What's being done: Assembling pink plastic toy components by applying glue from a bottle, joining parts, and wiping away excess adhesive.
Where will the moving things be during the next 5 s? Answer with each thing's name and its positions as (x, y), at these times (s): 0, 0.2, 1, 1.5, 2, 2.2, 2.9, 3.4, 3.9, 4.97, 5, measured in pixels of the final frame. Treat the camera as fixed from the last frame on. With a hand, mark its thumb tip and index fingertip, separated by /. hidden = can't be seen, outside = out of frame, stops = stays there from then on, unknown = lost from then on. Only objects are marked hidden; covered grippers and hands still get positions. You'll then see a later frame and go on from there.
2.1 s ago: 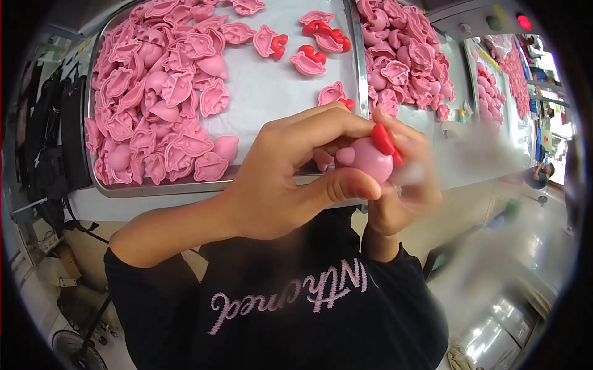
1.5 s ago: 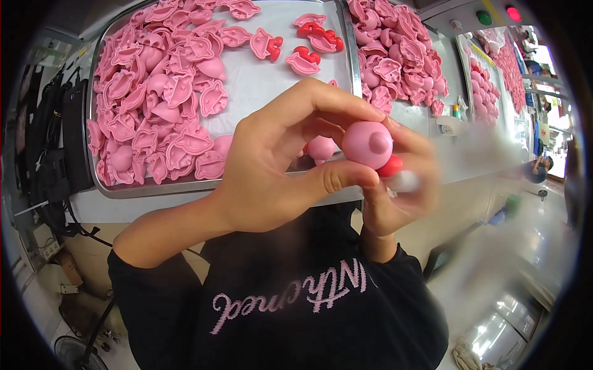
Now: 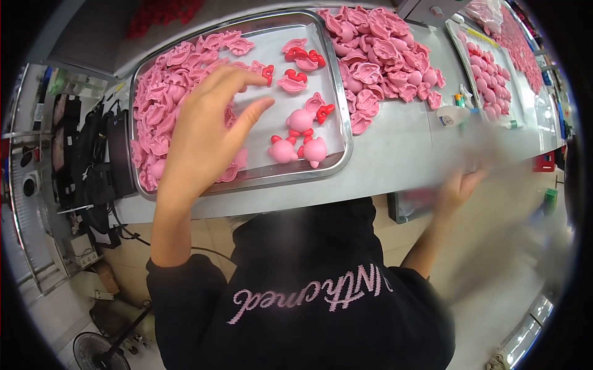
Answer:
pink half shell with red feet: (262, 73) (262, 73) (262, 73) (271, 68) (287, 45) (277, 48) (288, 78) (299, 91) (304, 89) (334, 120) (334, 121)
glue bottle with blue nozzle: (453, 116) (455, 114) (460, 107) (463, 103) (426, 31) (375, 22) (379, 39) (387, 36) (387, 41) (391, 54) (392, 56)
left hand: (266, 102)/(261, 82) (141, 38)/(166, 33) (229, 85)/(223, 67) (278, 80)/(274, 63) (276, 53)/(294, 49) (255, 51)/(282, 45) (257, 68)/(295, 72) (298, 107)/(302, 93) (287, 76)/(311, 72) (327, 115)/(347, 107) (326, 114)/(347, 108)
right hand: (461, 164)/(478, 148) (469, 156)/(489, 142) (455, 124)/(467, 115) (459, 110)/(465, 102) (441, 32)/(421, 14) (419, 21)/(385, 8) (407, 33)/(368, 30) (417, 28)/(381, 20) (418, 31)/(380, 22) (427, 29)/(383, 29) (428, 28)/(383, 29)

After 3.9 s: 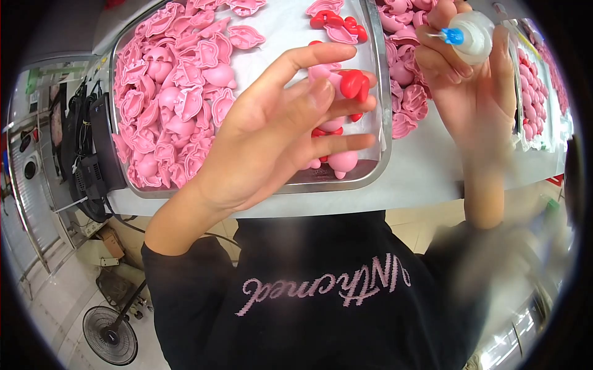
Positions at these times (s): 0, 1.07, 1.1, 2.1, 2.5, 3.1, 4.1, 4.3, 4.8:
pink half shell with red feet: (339, 83) (378, 136) (378, 137) stops
glue bottle with blue nozzle: (469, 38) (470, 58) (469, 60) (459, 80) (462, 81) (465, 84) (464, 79) (470, 78) (470, 72)
left hand: (316, 65)/(347, 52) (376, 140)/(390, 108) (375, 138)/(390, 108) (362, 154)/(391, 108) (363, 154)/(389, 107) (361, 148)/(389, 112) (360, 150)/(390, 118) (364, 153)/(392, 116) (366, 152)/(388, 117)
right hand: (506, 39)/(458, 6) (515, 42)/(461, 18) (515, 41)/(459, 16) (514, 86)/(442, 34) (516, 94)/(444, 35) (519, 101)/(452, 38) (515, 96)/(448, 36) (521, 99)/(455, 35) (522, 88)/(454, 32)

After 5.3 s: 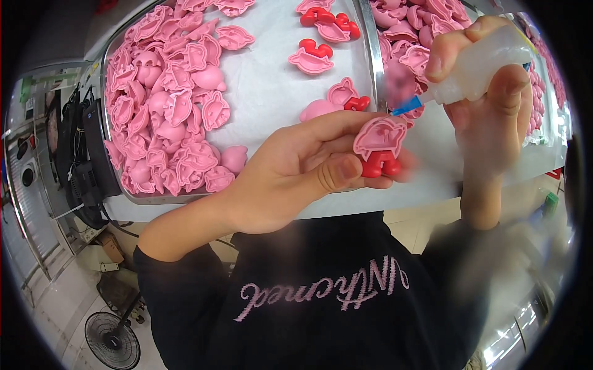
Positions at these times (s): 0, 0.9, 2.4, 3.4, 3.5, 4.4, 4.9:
pink half shell with red feet: (379, 145) (376, 143) (365, 132) (364, 127) stops
glue bottle with blue nozzle: (478, 68) (489, 72) (494, 69) (501, 69) (498, 70) (492, 86) (492, 93)
left hand: (362, 158)/(389, 116) (362, 161)/(385, 112) (345, 146)/(374, 95) (344, 144)/(374, 91) (345, 144)/(374, 92) (345, 141)/(373, 94) (347, 144)/(370, 89)
right hand: (530, 89)/(460, 28) (540, 101)/(476, 29) (543, 92)/(483, 26) (548, 107)/(483, 36) (551, 113)/(484, 35) (555, 150)/(486, 35) (545, 157)/(489, 45)

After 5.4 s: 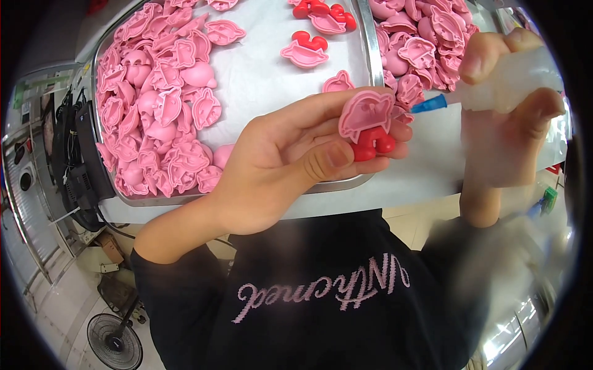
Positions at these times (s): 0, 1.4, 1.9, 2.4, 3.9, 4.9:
pink half shell with red feet: (368, 123) (375, 130) (381, 139) (381, 144) (366, 128) (401, 221)
glue bottle with blue nozzle: (510, 83) (491, 96) (511, 105) (507, 97) (454, 141) (454, 141)
plain pink half shell: hidden hidden hidden hidden (480, 115) (490, 257)
left hand: (346, 142)/(371, 84) (355, 157)/(376, 92) (371, 165)/(385, 103) (384, 174)/(387, 103) (353, 142)/(382, 100) (388, 248)/(419, 197)

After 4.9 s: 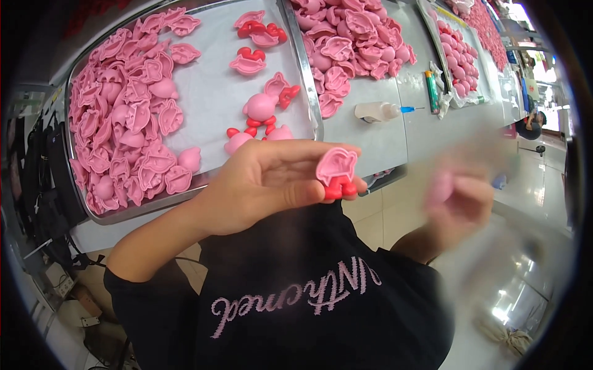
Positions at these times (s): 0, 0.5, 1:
pink half shell with red feet: (337, 171) (339, 189) (341, 185)
plain pink half shell: (441, 188) (358, 190) (361, 189)
left hand: (329, 190)/(350, 154) (333, 210)/(361, 165) (335, 212)/(353, 158)
right hand: (422, 186)/(447, 163) (356, 211)/(367, 179) (354, 212)/(368, 185)

